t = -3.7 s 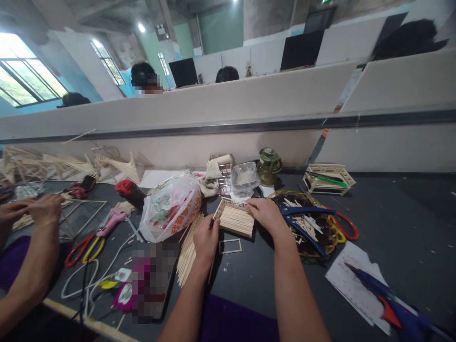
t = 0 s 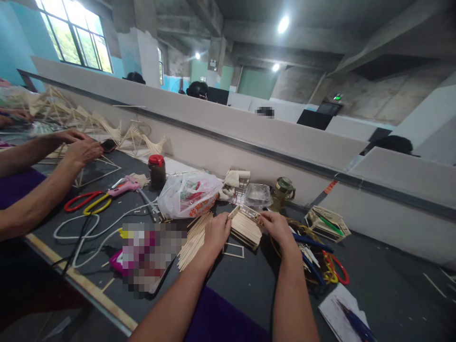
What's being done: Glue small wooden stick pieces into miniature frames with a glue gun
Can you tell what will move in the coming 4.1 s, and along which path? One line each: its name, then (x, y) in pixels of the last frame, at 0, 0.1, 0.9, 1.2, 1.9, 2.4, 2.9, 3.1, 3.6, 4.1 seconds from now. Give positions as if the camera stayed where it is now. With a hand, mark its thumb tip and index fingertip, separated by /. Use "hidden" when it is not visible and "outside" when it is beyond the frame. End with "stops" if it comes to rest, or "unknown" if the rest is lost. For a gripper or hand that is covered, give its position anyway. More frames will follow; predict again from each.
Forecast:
wooden lattice frame assembly: (244, 213) (244, 213) (243, 217) (244, 216) (243, 220) (239, 221) (242, 229) (244, 229) stops
left hand: (230, 220)/(231, 219) (230, 220)/(231, 219) (234, 219)/(229, 227) (235, 221)/(230, 227) (238, 219)/(234, 228) (236, 220)/(232, 227) (241, 229)/(235, 236) (239, 228)/(233, 233) (234, 226)/(232, 229) (238, 229)/(236, 231)
right hand: (260, 218)/(257, 221) (260, 217)/(257, 221) (263, 228)/(264, 227) unknown

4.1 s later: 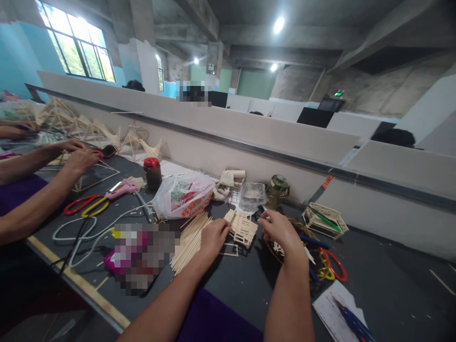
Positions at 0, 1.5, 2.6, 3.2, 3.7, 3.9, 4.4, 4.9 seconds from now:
left hand: (230, 228)/(229, 230) (227, 229)/(229, 224) (225, 251)/(224, 255) (239, 259)/(238, 264) (240, 230)/(233, 224) (236, 226)/(231, 228) (230, 217)/(230, 223) (236, 227)/(234, 233)
right hand: (260, 221)/(260, 221) (275, 205)/(274, 199) (286, 199)/(281, 195) (284, 226)/(278, 221) (286, 243)/(281, 240) (282, 243)/(276, 241) (266, 236)/(262, 233) (254, 229)/(251, 231)

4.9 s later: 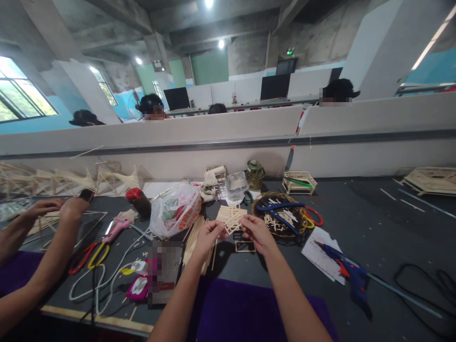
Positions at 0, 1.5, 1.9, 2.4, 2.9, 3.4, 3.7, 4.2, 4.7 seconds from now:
wooden lattice frame assembly: (234, 222) (226, 216) stops
blue-handled cutting pliers: (277, 211) (277, 211) (277, 211) (277, 211) (277, 211) (273, 193) (268, 195) stops
left hand: (225, 225)/(226, 229) (214, 219)/(213, 221) (217, 217)/(217, 219) (220, 217)/(219, 219) (224, 217)/(225, 210) (250, 234)/(251, 221) (248, 230)/(248, 219) stops
right hand: (240, 220)/(240, 221) (234, 224)/(233, 231) (228, 230)/(229, 238) (244, 229)/(244, 239) (284, 222)/(287, 221) (285, 204)/(285, 203) (281, 206)/(280, 203) (265, 213)/(265, 212) (275, 214)/(274, 216)

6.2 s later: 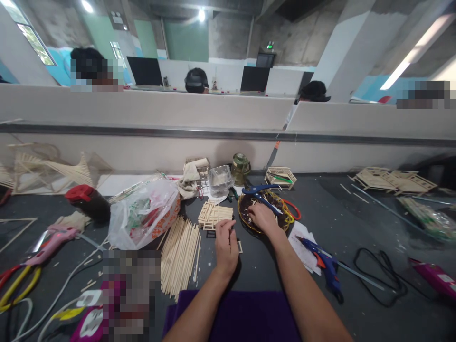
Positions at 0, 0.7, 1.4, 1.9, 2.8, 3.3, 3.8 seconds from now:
blue hot glue gun: (326, 262) (326, 262) (326, 262) (326, 262) (328, 263) (328, 262) (325, 252)
short wooden stick piece: hidden hidden (249, 227) (253, 236) (247, 273) (244, 278) (245, 277)
left hand: (233, 233)/(236, 223) (236, 237)/(242, 227) (238, 242)/(246, 231) (250, 243)/(252, 240) (252, 280)/(245, 270) (251, 282)/(242, 274) (249, 282)/(247, 279)
right hand: (251, 214)/(250, 214) (256, 215)/(255, 219) (254, 230)/(249, 230) (261, 237)/(252, 227) (347, 272)/(343, 281) (336, 271)/(334, 284) (327, 265)/(329, 273)

